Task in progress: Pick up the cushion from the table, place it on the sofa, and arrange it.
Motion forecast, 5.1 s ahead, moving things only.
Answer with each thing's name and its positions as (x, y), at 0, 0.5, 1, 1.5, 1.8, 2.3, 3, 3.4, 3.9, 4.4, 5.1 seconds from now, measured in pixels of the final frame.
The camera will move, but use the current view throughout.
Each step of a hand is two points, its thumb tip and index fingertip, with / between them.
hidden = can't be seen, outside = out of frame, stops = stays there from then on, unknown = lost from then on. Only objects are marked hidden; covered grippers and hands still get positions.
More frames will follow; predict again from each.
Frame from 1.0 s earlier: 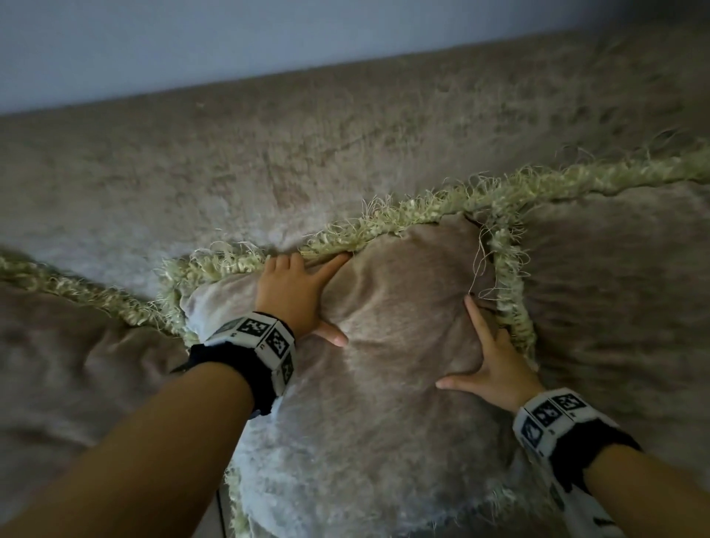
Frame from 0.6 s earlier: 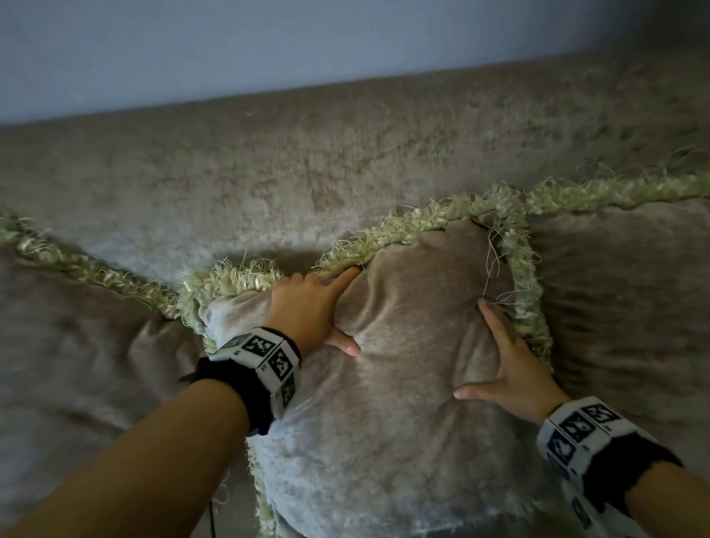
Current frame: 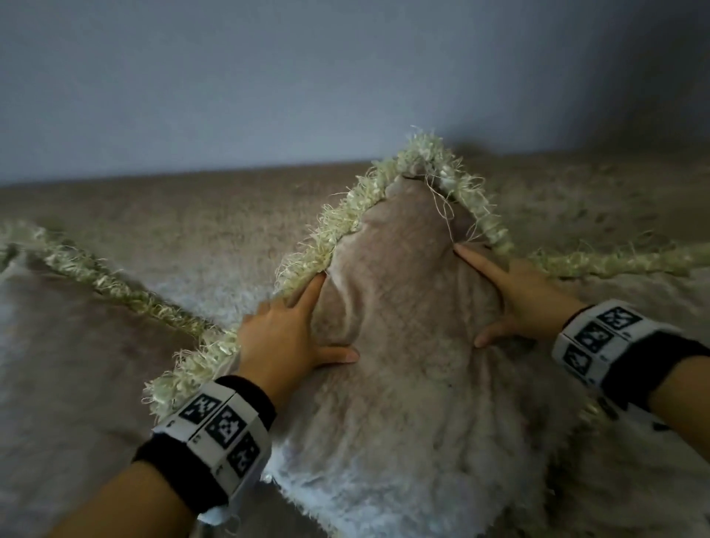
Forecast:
taupe velvet fringed cushion: (388, 355) (385, 373) (386, 381) (376, 364) stops
taupe velvet fringed cushion: (655, 416) (655, 416) (655, 416) (655, 416) (655, 416) outside (708, 358) outside outside (660, 348) (647, 358)
left hand: (362, 357)/(327, 270) (347, 400)/(318, 316) (353, 409)/(319, 330) (410, 384)/(372, 310) (587, 355)/(557, 271) (674, 350)/(686, 270) (652, 349)/(637, 275) (704, 352)/(673, 280) outside/(691, 249) (633, 360)/(633, 280) (654, 387)/(630, 299)
right hand: (469, 345)/(459, 241) (433, 388)/(463, 303) (438, 404)/(465, 312) (488, 378)/(510, 296) (660, 369)/(691, 284) outside outside outside outside outside outside

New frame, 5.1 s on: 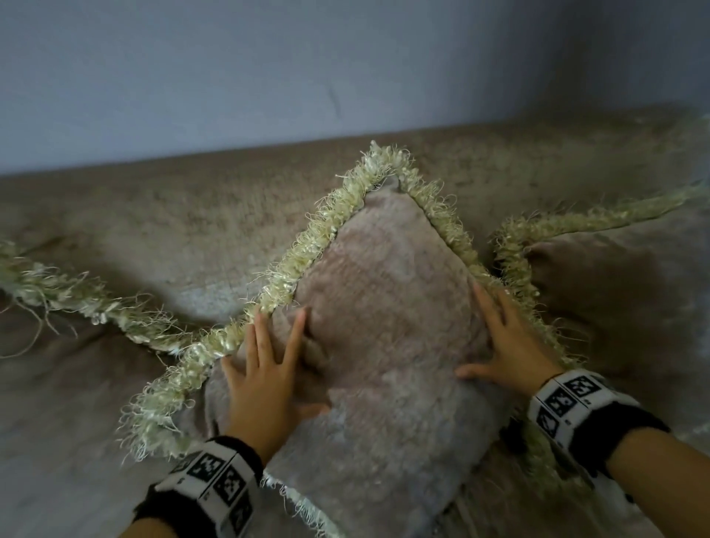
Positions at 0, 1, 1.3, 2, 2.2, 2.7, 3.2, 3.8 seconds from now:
taupe velvet fringed cushion: (372, 366) (376, 313) stops
taupe velvet fringed cushion: (632, 316) (632, 316) (632, 316) (609, 310) (612, 314) (675, 317) (673, 289) (638, 291)
left hand: (337, 407)/(302, 312) (603, 332)/(596, 250) (642, 304)/(659, 225) (621, 314)/(617, 238) (613, 311)/(629, 240) (671, 304)/(664, 226) (708, 290)/(609, 231) (625, 325)/(590, 246)
right hand: (451, 374)/(477, 280) (692, 350)/(706, 273) outside (672, 323)/(696, 269) (672, 326)/(696, 273) outside outside (698, 282)/(703, 207)

